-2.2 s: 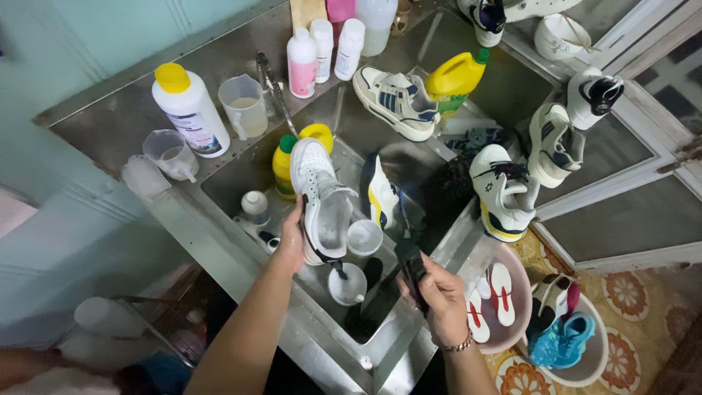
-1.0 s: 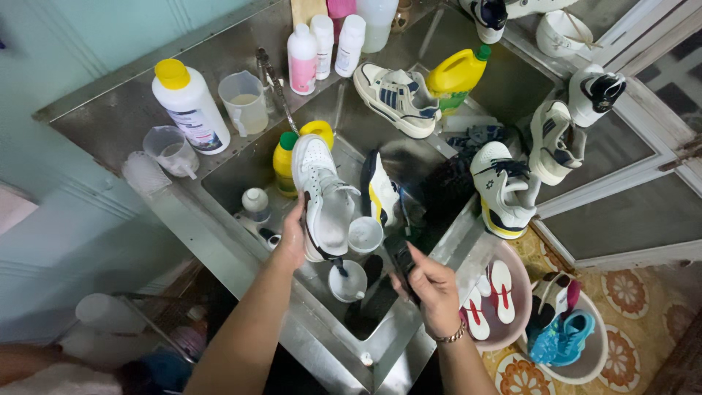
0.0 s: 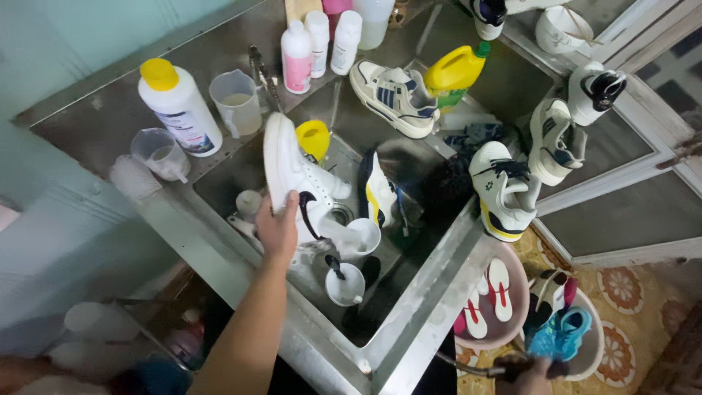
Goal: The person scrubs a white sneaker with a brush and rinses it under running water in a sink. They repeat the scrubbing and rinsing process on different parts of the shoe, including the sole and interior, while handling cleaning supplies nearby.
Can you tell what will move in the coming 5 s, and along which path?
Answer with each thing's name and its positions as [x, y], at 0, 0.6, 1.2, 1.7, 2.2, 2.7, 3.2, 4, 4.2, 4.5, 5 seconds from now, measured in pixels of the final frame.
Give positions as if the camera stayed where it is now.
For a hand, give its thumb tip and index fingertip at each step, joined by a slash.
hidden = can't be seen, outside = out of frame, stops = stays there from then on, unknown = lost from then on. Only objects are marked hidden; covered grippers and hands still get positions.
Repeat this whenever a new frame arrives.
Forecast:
white sneaker with black swoosh: [305, 184] [336, 181] [342, 215] [335, 207] [327, 202] [327, 208] [328, 205] [328, 202] [321, 205] [324, 205] [326, 198]
left hand: [294, 194]/[281, 184] [331, 211]/[304, 180] [322, 214]/[334, 225] [327, 201]/[322, 206] [328, 190]/[319, 196] [333, 200]/[317, 197] [333, 196]/[317, 205] [325, 187]/[322, 192] [321, 184]/[319, 192] [325, 196]/[326, 196] [324, 192]/[329, 196]
right hand: [541, 327]/[531, 317] [508, 305]/[535, 303] [350, 209]/[334, 207] [340, 185]/[337, 196] [330, 192]/[343, 187] [335, 196]/[333, 196] [336, 194]/[328, 196] [336, 191]/[330, 193] [326, 190]/[323, 190] [324, 195]/[318, 198] [329, 191]/[332, 186]

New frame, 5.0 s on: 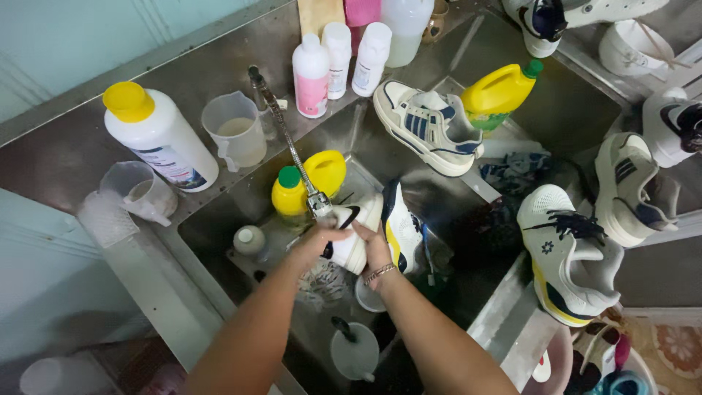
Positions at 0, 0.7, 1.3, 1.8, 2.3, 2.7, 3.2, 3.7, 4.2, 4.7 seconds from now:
white sneaker with black swoosh: [354, 233] [357, 235] [368, 212] [369, 202] stops
white shoelace: [328, 281] [328, 281] [328, 281] [337, 264] [346, 248] [332, 242] [349, 249] [333, 248] [349, 256] [368, 265]
left hand: [353, 228]/[358, 231] [357, 226]/[353, 223] [345, 223]/[330, 227] [339, 277]/[337, 274] [344, 239]/[347, 242] [308, 232]/[315, 227] [342, 242]/[340, 236] [320, 232]/[331, 242] [348, 226]/[363, 227] [354, 223]/[366, 232]
right hand: [359, 225]/[361, 216] [358, 226]/[352, 221] [354, 222]/[388, 197] [369, 222]/[384, 190] [345, 266]/[339, 232] [346, 245]/[335, 241] [355, 228]/[336, 223] [344, 221]/[333, 231] [354, 226]/[355, 207] [374, 273]/[364, 255]

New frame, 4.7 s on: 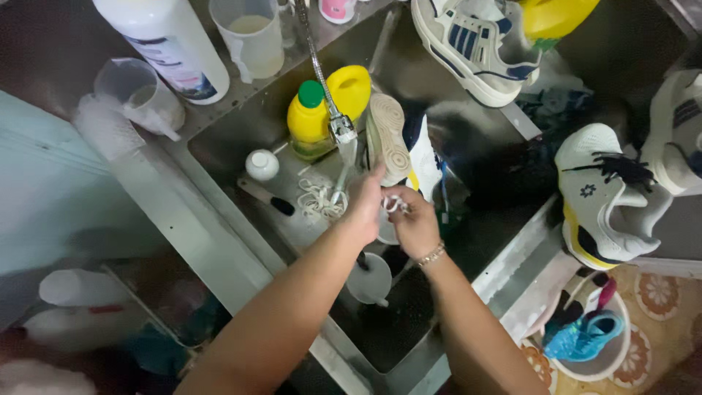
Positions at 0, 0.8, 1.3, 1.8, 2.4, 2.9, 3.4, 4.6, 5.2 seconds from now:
left hand: [377, 160]/[387, 172] [390, 162]/[394, 167] [409, 186]/[424, 188] [404, 186]/[427, 180] [384, 169]/[427, 147] [408, 184]/[444, 177] [397, 171]/[441, 160] [389, 177]/[421, 162] [388, 171]/[423, 169]
right hand: [393, 214]/[385, 195] [368, 296]/[365, 294] [411, 194]/[422, 160] [411, 193]/[419, 148] [392, 207]/[407, 157] [402, 196]/[413, 150] [409, 201]/[417, 158] [383, 215]/[401, 167] [411, 200]/[419, 160]

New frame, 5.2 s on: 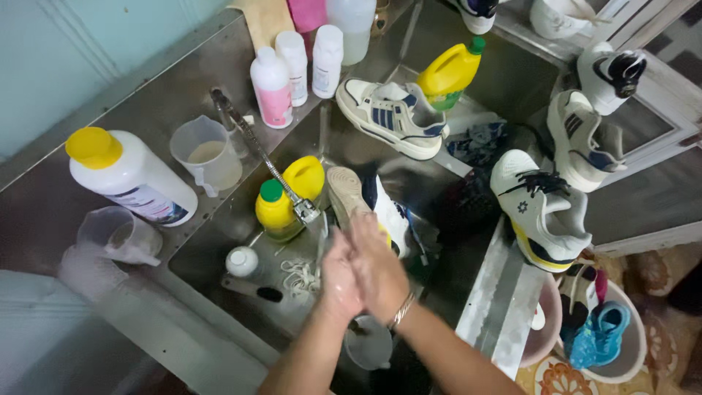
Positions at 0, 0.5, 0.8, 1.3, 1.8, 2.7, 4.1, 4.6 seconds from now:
white shoelace: hidden [318, 247] [310, 252] [314, 256] [328, 285] [356, 341] [350, 270] [319, 242]
left hand: [334, 231]/[367, 220] [259, 252]/[279, 243] [248, 250]/[276, 240] [251, 241]/[269, 230] [262, 234]/[274, 227] [294, 229]/[296, 229] [325, 219]/[339, 238] [286, 215]/[315, 221]
right hand: [355, 253]/[355, 215] [323, 231]/[311, 235] [319, 222]/[310, 234] [313, 227]/[307, 238] [353, 337]/[355, 331] [357, 337]/[354, 330] [372, 287]/[383, 286] [362, 362]/[365, 361]

